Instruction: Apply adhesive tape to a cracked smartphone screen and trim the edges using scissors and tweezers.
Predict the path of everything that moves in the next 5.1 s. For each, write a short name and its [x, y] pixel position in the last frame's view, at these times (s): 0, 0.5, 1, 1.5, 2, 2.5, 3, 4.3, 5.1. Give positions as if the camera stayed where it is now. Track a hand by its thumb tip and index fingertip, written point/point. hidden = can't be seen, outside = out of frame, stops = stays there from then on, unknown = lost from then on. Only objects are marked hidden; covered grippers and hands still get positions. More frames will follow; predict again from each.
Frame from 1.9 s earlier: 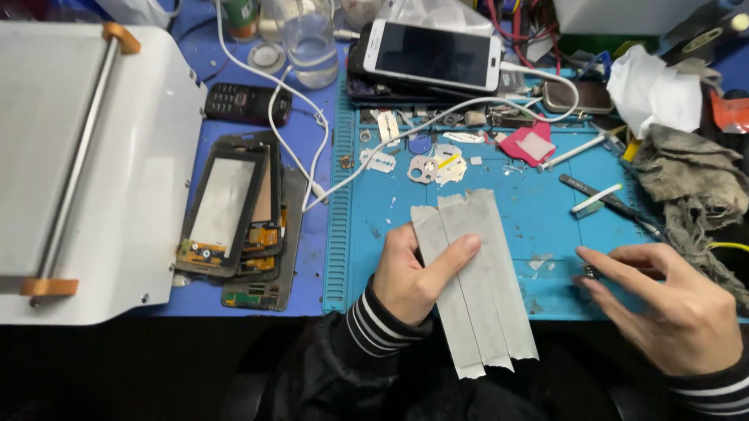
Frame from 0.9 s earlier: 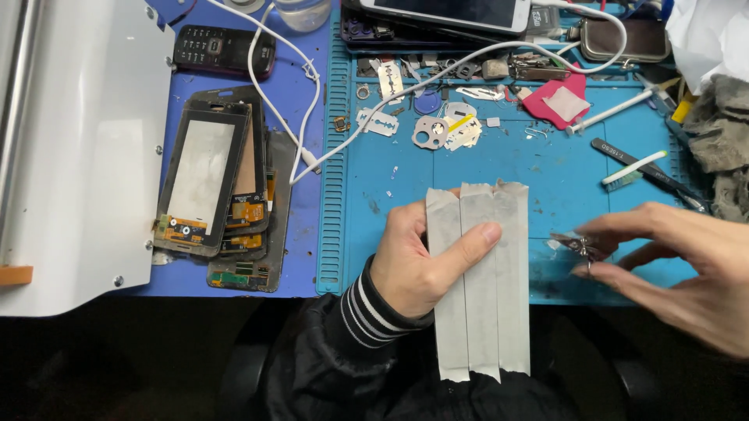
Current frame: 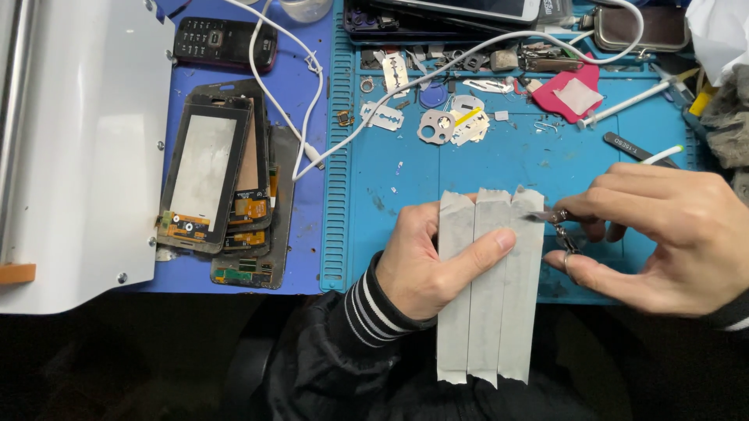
small metal scissors: [558, 222] [560, 226] [570, 228] [611, 236] [565, 233] [568, 230] [583, 230] [576, 238] [582, 237]
left hand: [508, 237]/[521, 225] [509, 237]/[523, 224] [510, 240]/[521, 232] [506, 237]/[512, 238] [515, 243]/[520, 233] [511, 236]/[518, 230] [515, 243]/[519, 236] [522, 257]/[526, 248] [523, 258]/[525, 247]
right hand: [549, 259]/[558, 217] [554, 266]/[555, 219] [568, 266]/[564, 230] [602, 276]/[592, 234] [567, 281]/[553, 240] [563, 275]/[550, 226] [579, 273]/[561, 238] [581, 275]/[557, 220] [596, 272]/[562, 218]

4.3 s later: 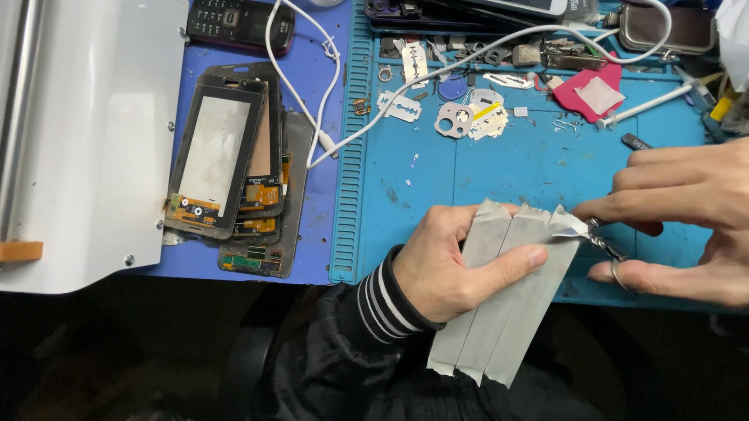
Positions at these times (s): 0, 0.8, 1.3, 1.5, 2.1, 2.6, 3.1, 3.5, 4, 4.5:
small metal scissors: [592, 237] [597, 236] [596, 236] [602, 235] [587, 238] [575, 240] [571, 240] [586, 238] [595, 242] [595, 237]
left hand: [539, 254]/[543, 244] [540, 255]/[541, 244] [546, 260]/[530, 262] [548, 263]/[516, 272] [551, 266]/[535, 268] [552, 267]/[537, 270] [553, 271]/[500, 283] [559, 278]/[521, 284] [554, 272]/[548, 276] [555, 270]/[547, 277]
right hand: [595, 275]/[573, 218] [609, 272]/[578, 217] [615, 269]/[577, 217] [621, 262]/[581, 213] [600, 271]/[567, 219] [589, 273]/[556, 226] [590, 275]/[554, 228] [604, 269]/[566, 221] [609, 280]/[574, 231] [607, 279]/[565, 227]

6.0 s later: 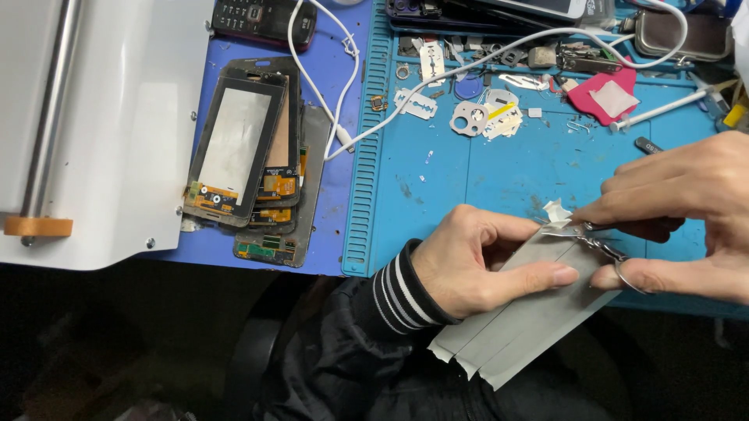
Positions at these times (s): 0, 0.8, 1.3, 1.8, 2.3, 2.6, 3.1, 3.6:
tape-covered phone screen: [525, 303] [525, 300] [522, 307] [521, 309] [518, 311] [518, 312] [522, 301] [518, 273]
small metal scissors: [588, 237] [583, 229] [595, 236] [599, 236] [594, 238] [595, 236] [642, 187] [630, 200]
left hand: [570, 274]/[566, 276] [567, 263]/[570, 258] [566, 273]/[554, 284] [568, 277]/[538, 288] [567, 281]/[543, 293] [570, 278]/[534, 294] [569, 266]/[572, 264] [525, 232]/[507, 154]
right hand: [594, 282]/[573, 233] [583, 271]/[566, 236] [601, 280]/[574, 235] [606, 280]/[586, 244] [601, 282]/[585, 239] [603, 279]/[588, 241] [642, 241]/[607, 198] [635, 237]/[630, 199]

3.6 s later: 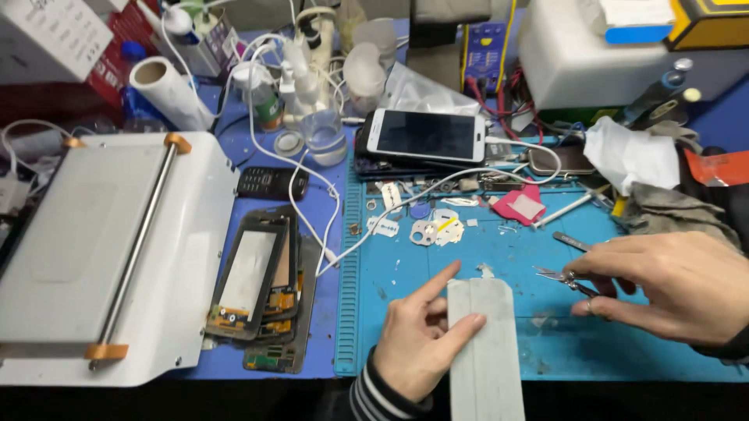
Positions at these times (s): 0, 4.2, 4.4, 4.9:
tape-covered phone screen: [485, 353] [466, 271] [540, 302] [504, 340]
small metal scissors: [570, 281] [644, 332] stops
left hand: [480, 316]/[458, 257] [441, 290]/[421, 249] [504, 325]/[484, 290] [539, 356]/[544, 313]
right hand: [582, 311]/[571, 280] outside/[615, 392] [582, 377]/[564, 320] [537, 326]/[526, 307]

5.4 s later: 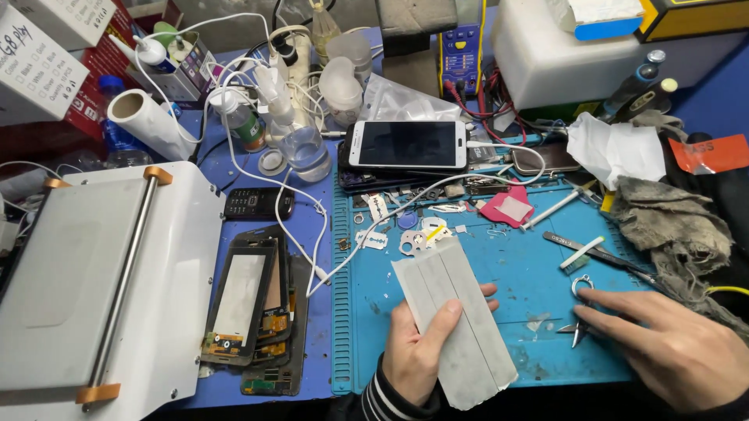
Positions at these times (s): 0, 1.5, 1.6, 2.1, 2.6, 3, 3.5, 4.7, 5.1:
tape-covered phone screen: [454, 324] [470, 355] [469, 354] [467, 355] [463, 351] [471, 357] [472, 357] [478, 364] [476, 363]
small metal scissors: [579, 318] [566, 319] [563, 318] [557, 314] [526, 298] [513, 298] [509, 297] [524, 310] [530, 307]
left hand: [456, 302]/[470, 268] [475, 318]/[488, 291] [474, 317]/[484, 285] [472, 318]/[484, 293] [469, 320]/[481, 293] [478, 328]/[484, 295] [476, 330]/[486, 300] [487, 338]/[495, 328] [485, 335]/[497, 324]
right hand: [610, 338]/[574, 307] [572, 340]/[561, 310] [570, 338]/[559, 310] [566, 337]/[555, 307] [535, 331]/[540, 297] [524, 325]/[529, 296] [524, 326]/[526, 293] [552, 341]/[540, 305] [560, 338]/[546, 305]

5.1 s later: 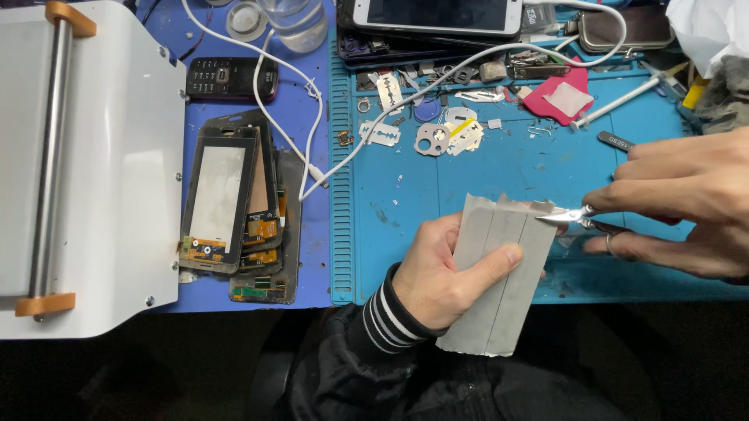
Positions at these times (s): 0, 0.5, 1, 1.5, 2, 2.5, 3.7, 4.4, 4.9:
small metal scissors: [584, 219] [577, 224] [577, 224] [563, 227] [564, 220] [548, 226] [546, 224] [543, 231] [537, 230]
left hand: [516, 249]/[527, 232] [522, 253]/[534, 231] [522, 255]/[535, 237] [524, 256]/[532, 240] [523, 254]/[531, 242] [525, 257]/[532, 246] [525, 261]/[531, 251] [532, 268]/[541, 258] [533, 266]/[544, 251]
right hand: [597, 252]/[590, 213] [591, 259]/[581, 212] [594, 256]/[582, 213] [576, 255]/[565, 209] [580, 248]/[568, 214] [557, 264]/[553, 216] [561, 252]/[549, 222] [555, 261]/[546, 225] [556, 259]/[543, 229]

